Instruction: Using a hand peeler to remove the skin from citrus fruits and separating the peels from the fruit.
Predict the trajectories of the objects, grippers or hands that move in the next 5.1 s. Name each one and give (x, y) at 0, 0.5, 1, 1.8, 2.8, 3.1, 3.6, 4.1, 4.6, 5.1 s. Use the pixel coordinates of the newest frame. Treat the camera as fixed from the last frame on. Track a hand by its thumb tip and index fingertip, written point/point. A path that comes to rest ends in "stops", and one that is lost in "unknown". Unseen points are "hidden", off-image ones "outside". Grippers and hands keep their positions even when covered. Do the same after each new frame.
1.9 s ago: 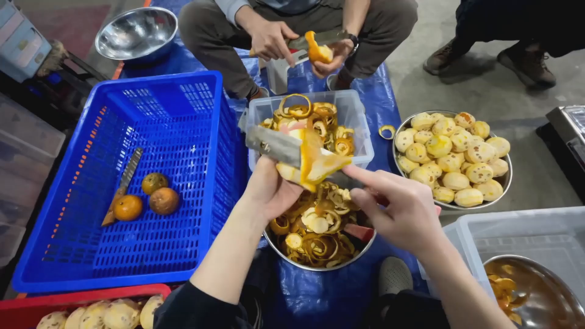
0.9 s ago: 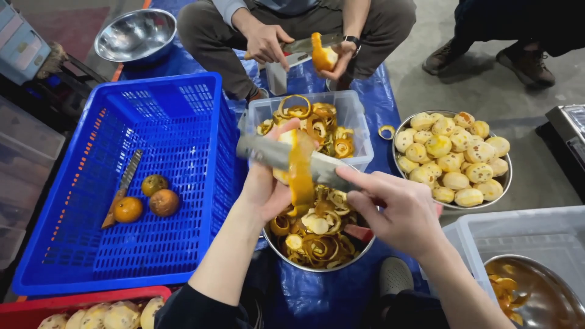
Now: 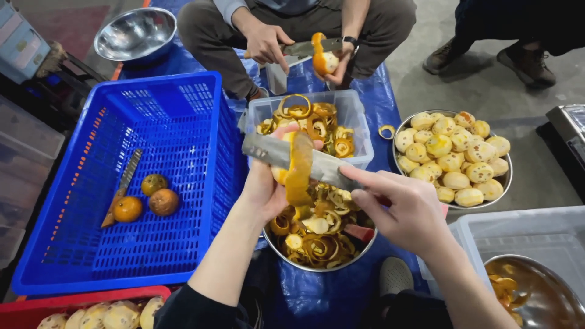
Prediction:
steel knife with red handle: (333, 171) (327, 174) (330, 176) (325, 167) (332, 166) (337, 144) (366, 158) (325, 183) (321, 184) (319, 180)
partly peeled pale citrus fruit: (290, 159) (291, 158) (291, 158) (287, 165) (305, 176) (311, 184) (282, 160) (275, 154) (274, 154) (285, 155)
left hand: (277, 128)/(298, 127) (283, 125)/(298, 130) (269, 125)/(299, 123) (268, 132)/(290, 122) (298, 144)/(318, 138) (311, 149)/(336, 153) (264, 136)/(288, 143) (251, 129)/(277, 124) (254, 130)/(277, 128) (264, 132)/(288, 136)
right hand: (357, 191)/(345, 169) (348, 194)/(338, 169) (354, 193)/(342, 172) (351, 192)/(338, 168) (351, 186)/(337, 152) (357, 167)/(344, 139) (379, 182)/(375, 153) (346, 207)/(332, 185) (344, 209)/(330, 189) (339, 209)/(329, 184)

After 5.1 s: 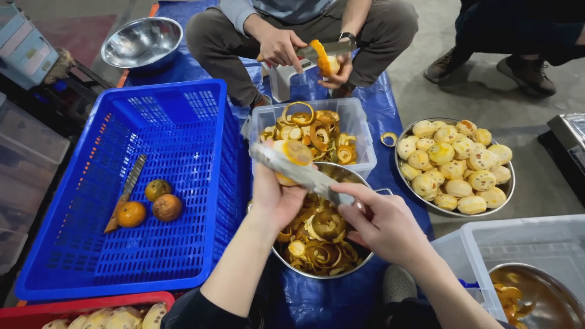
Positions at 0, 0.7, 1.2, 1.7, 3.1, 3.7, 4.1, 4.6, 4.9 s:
steel knife with red handle: (324, 186) (335, 168) (355, 178) (328, 192) (330, 175) (356, 169) (340, 185) (324, 183) (340, 180)
partly peeled pale citrus fruit: (291, 162) (322, 183) (305, 177) (287, 164) (294, 172) (300, 170) (294, 165) (311, 176) (286, 160)
left hand: (271, 138)/(294, 143) (311, 151)/(331, 154) (288, 147)/(319, 161) (261, 136)/(292, 146) (282, 141)/(313, 143) (288, 151)/(315, 151) (278, 140)/(299, 151) (294, 152)/(318, 160) (269, 131)/(294, 140)
right hand: (345, 216)/(335, 190) (352, 193)/(338, 162) (362, 182)/(352, 166) (347, 216)/(337, 189) (354, 200)/(344, 178) (372, 187)/(356, 160) (348, 202)/(335, 168) (340, 204)/(330, 172) (359, 205)/(348, 166)

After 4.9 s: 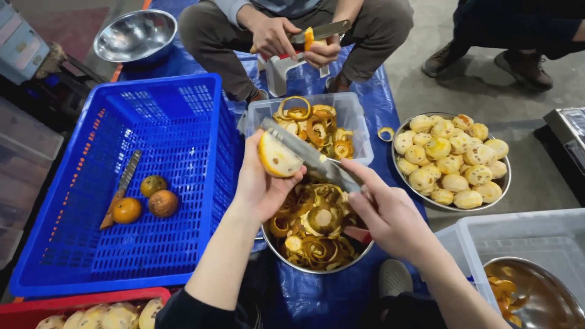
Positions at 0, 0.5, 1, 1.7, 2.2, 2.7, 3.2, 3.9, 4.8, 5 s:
steel knife with red handle: (335, 174) (322, 168) (349, 163) (325, 177) (321, 173) (323, 174) (350, 174) (329, 167) (335, 172) (346, 175)
partly peeled pale citrus fruit: (281, 154) (315, 178) (299, 167) (288, 150) (290, 156) (296, 166) (305, 170) (310, 182) (312, 184) (295, 165)
left hand: (263, 125)/(289, 134) (301, 151)/(320, 159) (286, 136)/(309, 147) (265, 133)/(292, 138) (266, 135)/(297, 135) (272, 139)/(298, 137) (291, 141)/(313, 142) (304, 150)/(319, 156) (306, 150)/(321, 158) (280, 136)/(306, 149)
right hand: (354, 198)/(343, 160) (341, 192)/(328, 154) (361, 175)/(350, 157) (340, 206)/(332, 171) (339, 202)/(333, 171) (344, 200)/(332, 169) (358, 186)/(344, 159) (344, 188)/(333, 163) (348, 187)/(334, 165) (356, 186)/(342, 163)

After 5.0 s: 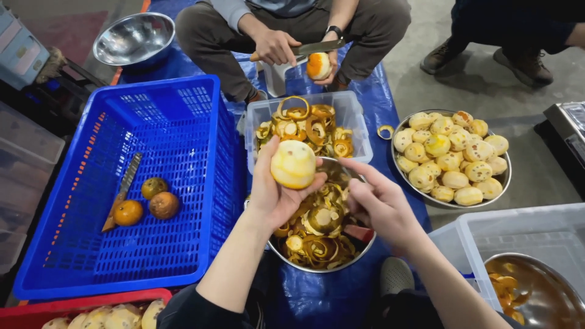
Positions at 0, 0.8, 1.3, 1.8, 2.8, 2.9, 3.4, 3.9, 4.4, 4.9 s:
steel knife with red handle: (344, 174) (321, 180) (318, 178) (315, 175) (331, 178) (326, 176) (325, 170) (323, 175) (321, 170) (329, 180)
partly peeled pale citrus fruit: (293, 164) (289, 151) (289, 152) (289, 153) (267, 147) (271, 149) (289, 164) (285, 155) (288, 161) (278, 152)
left hand: (277, 136)/(304, 149) (265, 139)/(289, 134) (270, 137)/(292, 136) (262, 135)/(291, 132) (249, 129)/(273, 124) (256, 134)/(276, 129) (272, 138)/(295, 136) (264, 136)/(285, 130) (261, 134)/(292, 132) (257, 129)/(283, 131)
right hand: (354, 184)/(340, 161) (338, 204)/(328, 175) (332, 201)/(324, 170) (326, 197)/(321, 166) (344, 201)/(338, 171) (339, 201)/(333, 171) (343, 196)/(333, 165) (342, 200)/(335, 171) (344, 196)/(335, 167) (348, 202)/(338, 175)

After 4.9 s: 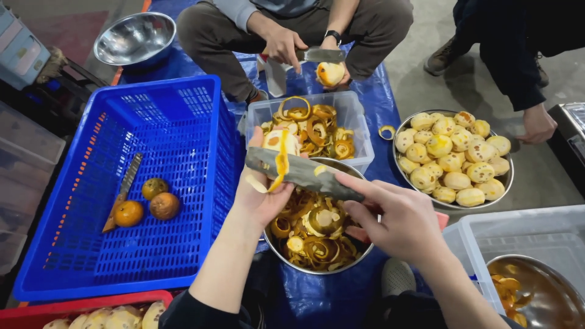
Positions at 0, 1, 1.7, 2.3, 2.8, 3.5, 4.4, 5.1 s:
steel knife with red handle: (331, 182) (348, 173) (364, 177) (339, 172) (344, 173) (350, 170) (350, 167) (344, 196)
partly peeled pale citrus fruit: (280, 153) (301, 173) (267, 155) (174, 240) (96, 325) hidden hidden hidden
brownish orange citrus fruit: (164, 206) (164, 206) (164, 206) (164, 206) (164, 206) (172, 206) (281, 160) (292, 161)
left hand: (259, 129)/(285, 132) (288, 144)/(313, 140) (293, 167)/(264, 121) (196, 250)/(174, 225) (122, 327)/(108, 307) (185, 208)/(157, 203) (247, 129)/(278, 141) (268, 138)/(300, 144)
right hand: (350, 204)/(340, 176) (358, 188)/(342, 165) (365, 190)/(367, 165) (346, 188)/(346, 158) (353, 191)/(351, 160) (356, 186)/(356, 156) (367, 195)/(353, 168) (366, 219)/(347, 197)

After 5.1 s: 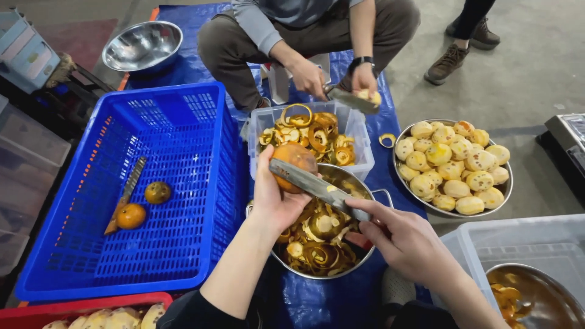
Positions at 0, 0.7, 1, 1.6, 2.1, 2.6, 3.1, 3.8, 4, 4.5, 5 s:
steel knife with red handle: (344, 202) (335, 196) (336, 188) (337, 182) (347, 184) (329, 192) (324, 186) (328, 179) (324, 175) (334, 178) (338, 178)
brownish orange citrus fruit: (293, 167) (297, 170) (304, 177) (313, 194) (297, 181) (293, 164) (299, 161) (290, 162) (283, 158) (270, 148) (292, 155)
left hand: (270, 144)/(301, 151) (275, 150)/(303, 147) (283, 150)/(308, 160) (304, 160)/(317, 171) (278, 151)/(299, 165) (264, 148)/(294, 145) (266, 151)/(298, 141) (270, 145)/(296, 136) (263, 140)/(290, 132) (261, 134)/(278, 131) (282, 151)/(297, 135)
right hand: (366, 224)/(347, 203) (355, 219)/(342, 195) (348, 212)/(344, 183) (361, 202)/(343, 172) (361, 197)/(347, 180) (349, 222)/(337, 195) (340, 212)/(333, 184) (351, 212)/(341, 182) (348, 205)/(335, 179) (354, 208)/(344, 181) (356, 206)/(344, 179)

